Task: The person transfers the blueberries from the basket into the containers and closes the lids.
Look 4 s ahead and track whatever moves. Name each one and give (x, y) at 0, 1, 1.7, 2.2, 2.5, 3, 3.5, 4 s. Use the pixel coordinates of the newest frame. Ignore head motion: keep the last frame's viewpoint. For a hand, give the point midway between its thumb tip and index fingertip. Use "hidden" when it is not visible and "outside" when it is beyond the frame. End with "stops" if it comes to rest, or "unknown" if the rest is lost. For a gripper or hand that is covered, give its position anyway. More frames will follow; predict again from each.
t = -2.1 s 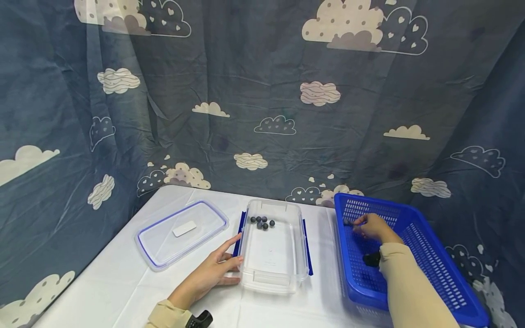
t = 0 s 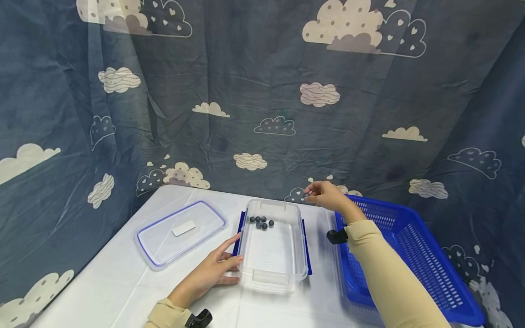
blueberry: (307, 195) (281, 210) (275, 222) (273, 228) stops
right hand: (312, 197) (288, 211) (284, 222) (283, 226) (283, 224) (283, 221) (285, 214) (294, 206)

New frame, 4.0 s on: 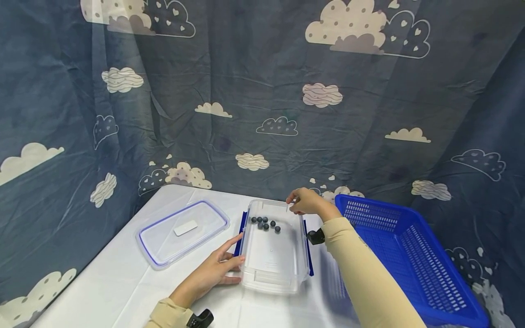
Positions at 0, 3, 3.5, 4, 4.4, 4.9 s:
blueberry: hidden (352, 224) (358, 225) (361, 225) (363, 220) (361, 214)
right hand: (296, 207) (360, 227) (364, 230) (368, 227) (367, 223) (364, 216)

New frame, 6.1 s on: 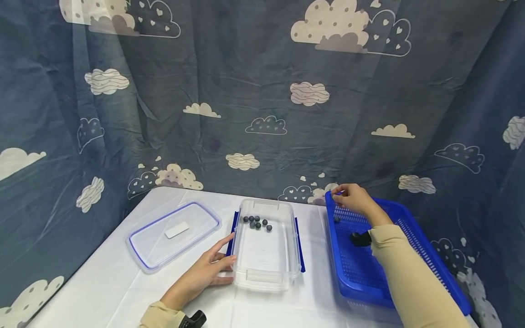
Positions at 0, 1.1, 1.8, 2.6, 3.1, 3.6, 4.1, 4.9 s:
blueberry: (334, 194) (307, 190) (281, 200) (251, 223) (247, 227) stops
right hand: (339, 196) (312, 193) (289, 200) (260, 222) (255, 227) (255, 226) (260, 221) (288, 202)

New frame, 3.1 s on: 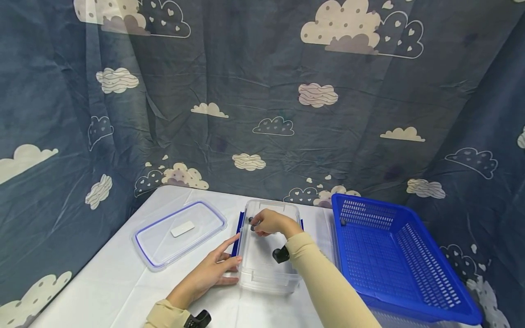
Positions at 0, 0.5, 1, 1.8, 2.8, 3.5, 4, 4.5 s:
right hand: (261, 228) (261, 227) (265, 222) (294, 203) (342, 199) (351, 217) unknown

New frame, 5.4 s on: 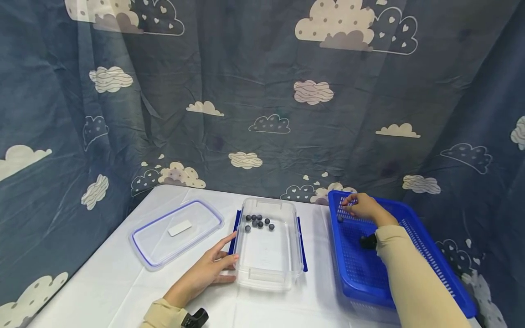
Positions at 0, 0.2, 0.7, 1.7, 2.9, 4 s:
blueberry: (344, 206) (343, 201) (334, 194) (283, 203) (260, 228) (255, 232)
right hand: (350, 208) (348, 203) (339, 196) (290, 205) (268, 230) (286, 202)

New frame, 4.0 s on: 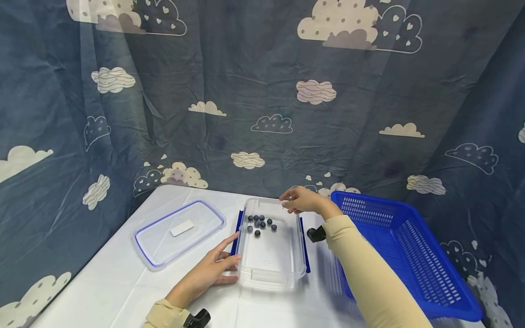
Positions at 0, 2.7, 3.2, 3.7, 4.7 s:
blueberry: hidden (343, 219) (346, 219) (349, 215) (335, 202)
right hand: (289, 202) (350, 221) (354, 222) (355, 216) (340, 204)

